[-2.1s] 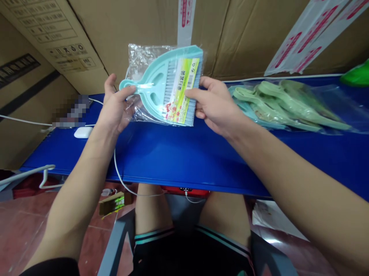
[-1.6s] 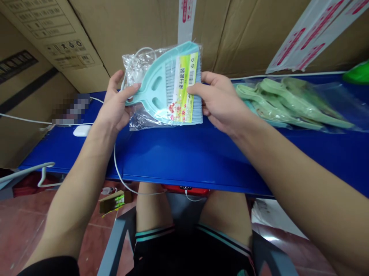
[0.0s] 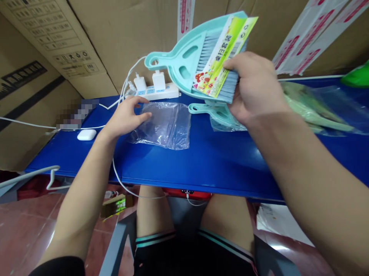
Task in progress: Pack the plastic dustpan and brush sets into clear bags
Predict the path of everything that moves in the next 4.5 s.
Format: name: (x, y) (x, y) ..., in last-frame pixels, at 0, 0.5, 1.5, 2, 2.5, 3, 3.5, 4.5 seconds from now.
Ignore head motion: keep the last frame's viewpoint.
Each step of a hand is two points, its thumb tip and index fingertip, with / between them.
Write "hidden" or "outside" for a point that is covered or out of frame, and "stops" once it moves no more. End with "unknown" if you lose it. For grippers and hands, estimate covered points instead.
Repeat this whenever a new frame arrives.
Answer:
light blue plastic dustpan: (199, 57) (181, 88) (161, 87) (153, 74) (156, 80) (157, 81) (156, 82) (171, 95)
light blue hand brush: (199, 61) (180, 90) (159, 89) (150, 79) (153, 82) (154, 83) (154, 84) (170, 95)
yellow-green paper label: (224, 57) (196, 88) (201, 79) (178, 115) (173, 121) (172, 121) (170, 131) (170, 131)
left hand: (152, 116)/(150, 105) (133, 89)/(133, 91) (139, 89)/(125, 108) (125, 84)/(119, 104) (129, 85)/(121, 105) (129, 84)/(122, 105) (130, 85)/(123, 104) (144, 104)/(142, 101)
right hand: (219, 67)/(227, 60) (197, 89)/(202, 83) (196, 92)/(193, 84) (180, 104)/(187, 94) (173, 113)/(175, 106) (173, 117)/(172, 114) (182, 103)/(180, 107) (186, 88)/(183, 83)

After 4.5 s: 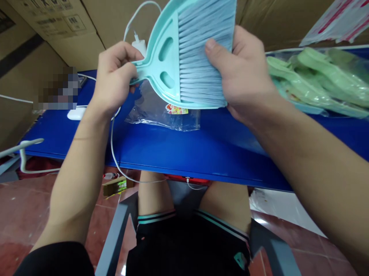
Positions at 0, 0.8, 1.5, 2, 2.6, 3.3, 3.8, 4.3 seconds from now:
light blue plastic dustpan: (182, 57) (179, 59) (182, 56) (183, 58) (183, 58) (194, 47) (175, 96) (165, 126)
light blue hand brush: (179, 59) (174, 59) (176, 54) (178, 54) (178, 55) (173, 56) outside outside
left hand: (145, 73)/(142, 66) (130, 71)/(131, 69) (132, 60)/(132, 55) (135, 61)/(124, 61) (130, 63)/(127, 63) (123, 62)/(124, 52) (84, 36)/(76, 23) (95, 45)/(86, 31)
right hand: (203, 47)/(200, 38) (200, 49)/(194, 25) (214, 40)/(203, 24) (212, 38)/(217, 13) (209, 38)/(219, 27) (236, 16)/(234, 12) (186, 90)/(178, 89) (176, 126)/(200, 125)

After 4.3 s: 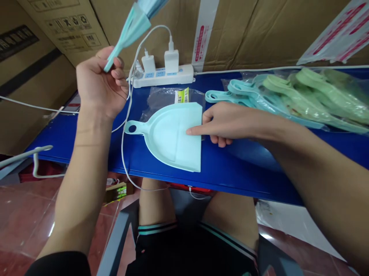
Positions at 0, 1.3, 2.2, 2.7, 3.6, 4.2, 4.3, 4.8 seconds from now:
light blue hand brush: (140, 17) (164, 71) (156, 68) (164, 69) (163, 68) stops
left hand: (113, 62)/(107, 51) (114, 50)/(128, 60) (103, 45)/(119, 55) (111, 46)/(127, 57) (109, 46)/(129, 49) (110, 49)/(130, 56) unknown
right hand: (182, 136)/(206, 135) (214, 72)/(206, 63) (219, 69)/(210, 61) (223, 60)/(211, 73) (220, 63)/(208, 75) (225, 52)/(213, 77) (221, 54)/(208, 72) (224, 62)/(205, 68)

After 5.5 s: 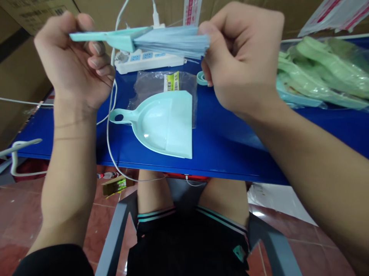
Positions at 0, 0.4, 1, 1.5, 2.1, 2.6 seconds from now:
light blue hand brush: (141, 39) (143, 39) (146, 41) (145, 33) (145, 29) (145, 26)
left hand: (66, 20)/(93, 25) (62, 17)/(92, 26) (59, 13)/(89, 24) (58, 11)/(88, 23) unknown
right hand: (194, 32)/(207, 59) (193, 49)/(203, 43) outside/(211, 73) (197, 15)/(207, 59) (197, 24)/(199, 70) (188, 50)/(195, 67)

